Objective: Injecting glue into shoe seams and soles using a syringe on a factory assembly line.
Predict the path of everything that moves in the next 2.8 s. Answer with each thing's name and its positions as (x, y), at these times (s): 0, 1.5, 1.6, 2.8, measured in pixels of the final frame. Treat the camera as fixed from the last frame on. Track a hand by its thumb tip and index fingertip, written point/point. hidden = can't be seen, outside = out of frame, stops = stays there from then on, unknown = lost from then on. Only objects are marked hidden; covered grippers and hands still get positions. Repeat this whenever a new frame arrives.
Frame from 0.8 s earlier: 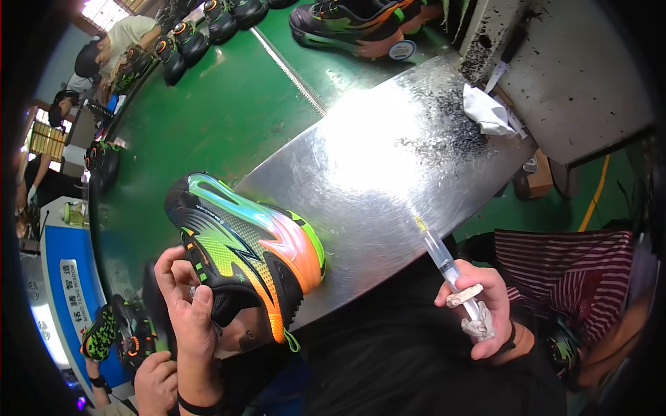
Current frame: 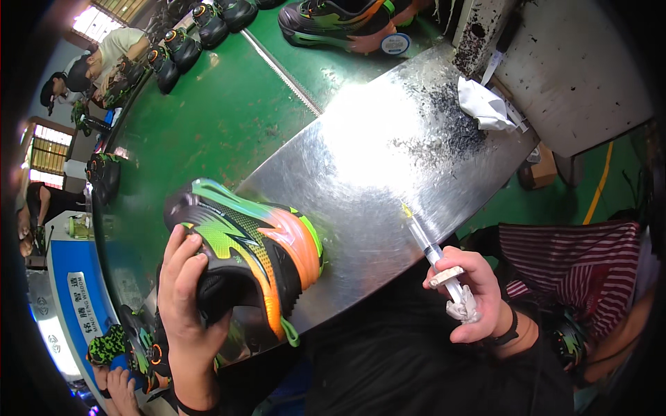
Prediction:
green, orange and black sneaker: (243, 253) (285, 315) stops
clear glue syringe: (436, 257) (392, 337) (391, 336) (406, 339)
left hand: (229, 293)/(205, 253) (294, 367)/(293, 364) (294, 368)/(293, 364) (290, 371)/(282, 360)
right hand: (450, 343)/(436, 265) (523, 370)/(417, 349) (521, 369)/(416, 347) (518, 384)/(429, 350)

